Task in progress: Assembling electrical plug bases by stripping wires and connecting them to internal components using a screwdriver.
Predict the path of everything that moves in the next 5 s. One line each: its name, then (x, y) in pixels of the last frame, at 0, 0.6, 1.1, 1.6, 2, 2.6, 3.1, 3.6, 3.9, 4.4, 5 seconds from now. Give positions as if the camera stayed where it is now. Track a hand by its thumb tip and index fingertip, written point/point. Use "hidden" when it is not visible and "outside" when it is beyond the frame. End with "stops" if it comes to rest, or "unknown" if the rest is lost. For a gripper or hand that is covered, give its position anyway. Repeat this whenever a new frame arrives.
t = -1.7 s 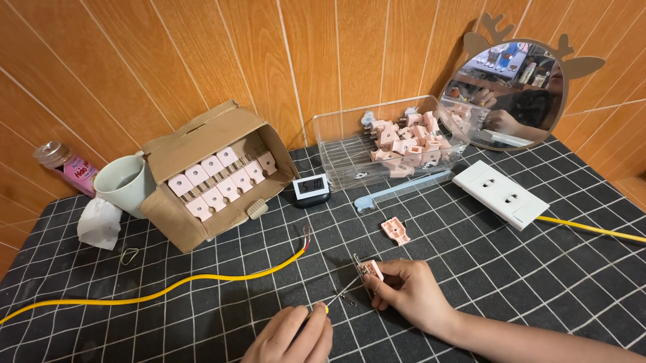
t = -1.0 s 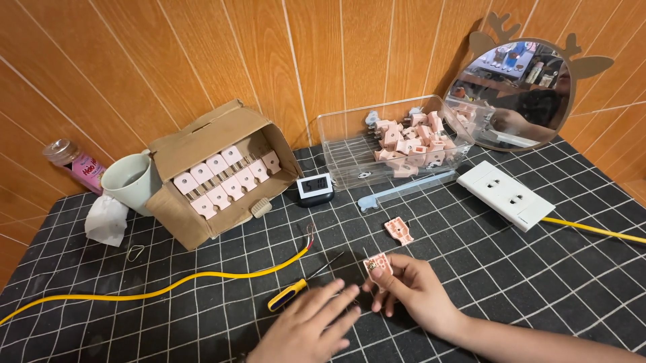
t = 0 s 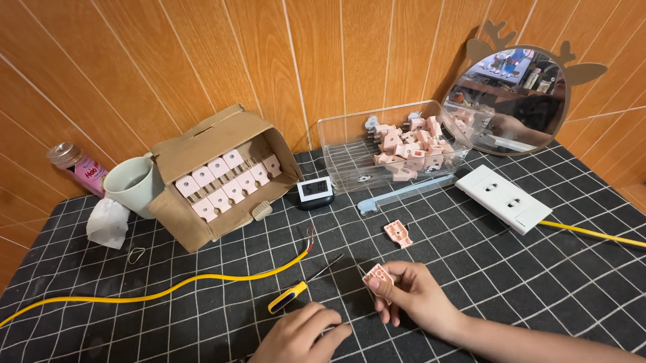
pink plug base with metal prongs: (378, 278) (364, 324) (364, 330) (364, 334) (387, 241) (375, 302) (383, 285) (379, 306) (377, 292) (366, 294) (356, 308)
pink plug cover: (398, 233) (398, 233) (398, 233) (398, 233) (392, 231) (358, 321) (342, 331) (349, 326) (350, 314) stops
left hand: (339, 326)/(347, 331) (347, 332)/(347, 332) (345, 330)/(350, 332) (347, 327)/(348, 327) (340, 321)/(342, 310) (353, 341)/(351, 313) (359, 354)/(345, 338) (359, 343)/(351, 317) (352, 329)/(345, 293) (351, 328)/(340, 294) (352, 327)/(347, 292)
right hand: (369, 281)/(371, 294) (351, 349)/(358, 342) (350, 349)/(360, 348) (349, 348)/(360, 349) (386, 250)/(387, 235) (368, 302)/(358, 317) (377, 275)/(365, 288) (367, 287)/(358, 307) (373, 275)/(354, 291) (373, 274)/(356, 301) (366, 293)/(341, 308)

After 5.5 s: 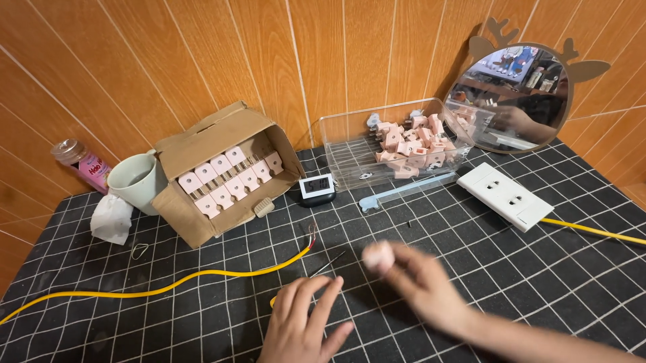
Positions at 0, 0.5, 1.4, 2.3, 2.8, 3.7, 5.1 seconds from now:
yellow and blue screwdriver: (308, 278) (308, 278) (308, 278) (308, 278) (308, 278) (308, 278) (288, 253)
pink plug base with metal prongs: (378, 257) (366, 280) (395, 276) (385, 266) (380, 261) (354, 283) (371, 251)
pink plug cover: (376, 258) (365, 281) (395, 276) (385, 267) (379, 263) (353, 282) (369, 252)
small dark screw: (409, 224) hidden hidden hidden hidden (355, 291) (371, 255)
left hand: (353, 324)/(340, 281) (337, 312)/(332, 278) (357, 343)/(361, 336) unknown
right hand: (381, 267)/(368, 251) (375, 293)/(361, 259) (396, 277)/(375, 276) unknown

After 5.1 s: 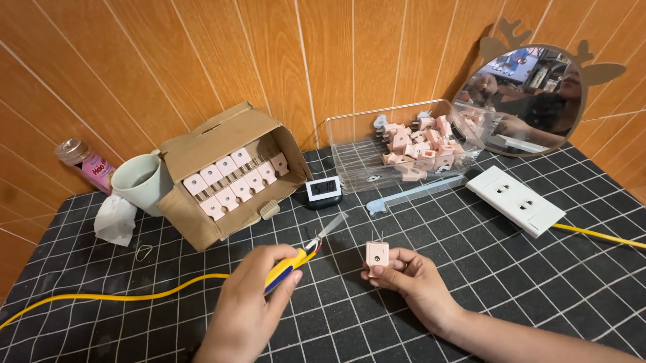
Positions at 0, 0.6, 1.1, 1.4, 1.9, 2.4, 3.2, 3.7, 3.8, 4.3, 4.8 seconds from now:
yellow and blue screwdriver: (296, 260) (332, 296) (336, 300) (324, 293) (336, 299) (337, 304) (339, 302) (337, 305) (339, 306) (334, 304) (339, 306)
pink plug base with metal prongs: (378, 255) (378, 257) (374, 261) (374, 258) (374, 257) (372, 260) (369, 264) stops
pink plug cover: (376, 257) (377, 259) (373, 263) (373, 260) (373, 259) (370, 262) (367, 266) stops
left hand: (300, 276)/(297, 257) (339, 303)/(329, 291) (339, 307)/(332, 301) (323, 292)/(318, 290) (342, 305)/(332, 299) (354, 321)/(342, 295) (328, 303)/(345, 307) (355, 318)/(336, 297) (335, 310)/(338, 316) (348, 314)/(332, 294) (352, 319)/(349, 315)
right hand: (375, 271)/(371, 261) (373, 273)/(373, 266) (370, 281)/(371, 268) (372, 276)/(370, 265) (373, 275)/(371, 266) (371, 280)/(369, 265) (369, 283)/(369, 272) stops

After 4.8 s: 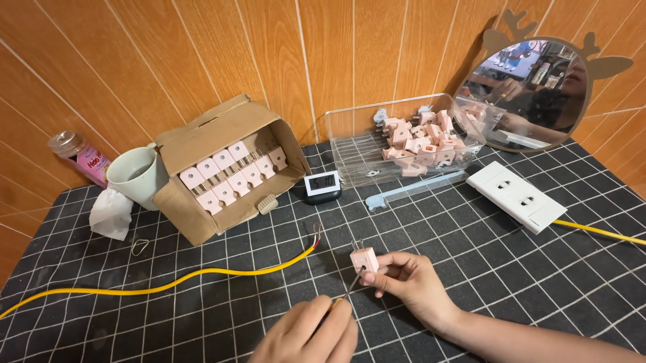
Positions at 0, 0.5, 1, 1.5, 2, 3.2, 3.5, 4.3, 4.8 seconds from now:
yellow and blue screwdriver: (336, 304) (344, 288) (341, 291) (340, 298) (329, 300) (324, 296) (325, 293) (327, 312) (339, 311)
pink plug base with metal prongs: (364, 261) (363, 262) (363, 261) (361, 262) (365, 258) (375, 259) (376, 257) (406, 258) (404, 247)
pink plug cover: (362, 263) (360, 264) (360, 263) (358, 264) (363, 260) (372, 261) (373, 260) (401, 261) (400, 250)
left hand: (349, 316)/(346, 313) (350, 320)/(337, 296) (344, 316)/(335, 297) (336, 313)/(338, 319) (318, 302)/(332, 304) (319, 295)/(316, 298) (326, 299)/(318, 298) (337, 317)/(337, 305) (349, 323)/(344, 294)
right hand: (366, 278)/(363, 269) (365, 277)/(361, 270) (364, 276)/(360, 270) (364, 277)/(359, 272) (366, 271)/(362, 266) (371, 280)/(379, 266) (372, 276)/(380, 264) (399, 287)/(416, 266) (397, 273)/(412, 253)

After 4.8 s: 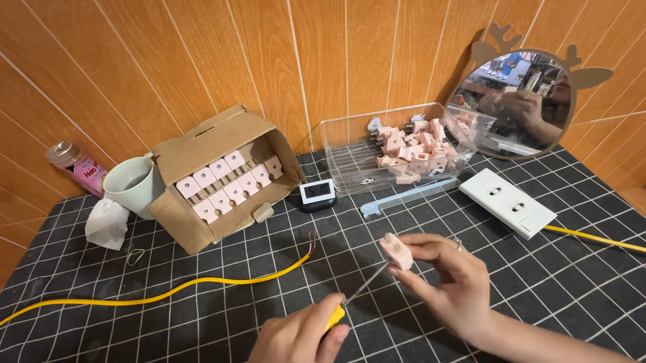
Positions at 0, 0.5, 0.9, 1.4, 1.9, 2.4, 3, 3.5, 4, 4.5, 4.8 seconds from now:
yellow and blue screwdriver: (335, 316) (333, 311) (331, 308) (333, 305) (323, 293) (320, 298) stops
pink plug base with metal prongs: (398, 251) (393, 268) (378, 267) (375, 266) (395, 243) (312, 237) hidden hidden (248, 151) stops
pink plug cover: (394, 254) (389, 271) (374, 270) (372, 269) (393, 246) (312, 237) hidden hidden (248, 151) stops
right hand: (391, 277)/(406, 258) (390, 292)/(405, 273) (378, 288)/(376, 271) (372, 283)/(376, 278) (384, 257)/(385, 244) (359, 308)/(350, 261) (357, 312)/(346, 290) (357, 314)/(346, 295) (357, 317)/(346, 299) stops

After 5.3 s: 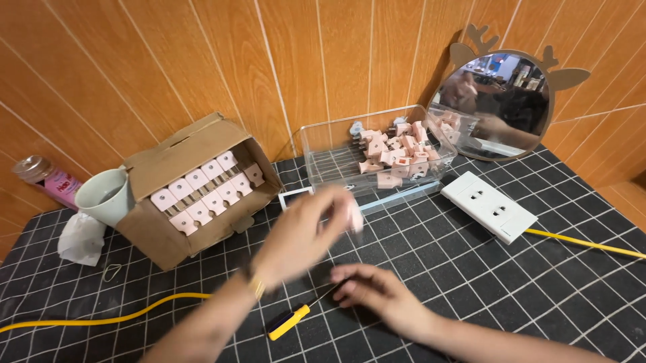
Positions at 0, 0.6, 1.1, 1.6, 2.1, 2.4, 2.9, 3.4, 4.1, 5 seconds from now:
yellow and blue screwdriver: (300, 314) (297, 313) (271, 289) (287, 308) (289, 309) (291, 308) (290, 312) (284, 303) (283, 300) (281, 306)
pink two-pin plug: (353, 216) (345, 277) (354, 253) (349, 264) (349, 263) (349, 263) (351, 262) (350, 264) (349, 266) (345, 273)
left hand: (349, 211)/(355, 202) (307, 334)/(318, 298) (279, 300)/(276, 279) (279, 317)/(291, 307) (284, 320)/(291, 306) (276, 323)/(293, 307) (288, 320)/(298, 302) (276, 310)/(288, 298) (274, 307)/(284, 285) (272, 302)/(285, 297)
right hand: (346, 289)/(330, 279) (351, 294)/(335, 272) (365, 253)/(337, 251) (360, 264)/(332, 260) (359, 267)/(335, 254) (355, 272)/(337, 251) (355, 274)/(342, 252) (354, 281)/(341, 252) (352, 283)/(343, 257) (349, 285)/(338, 263)

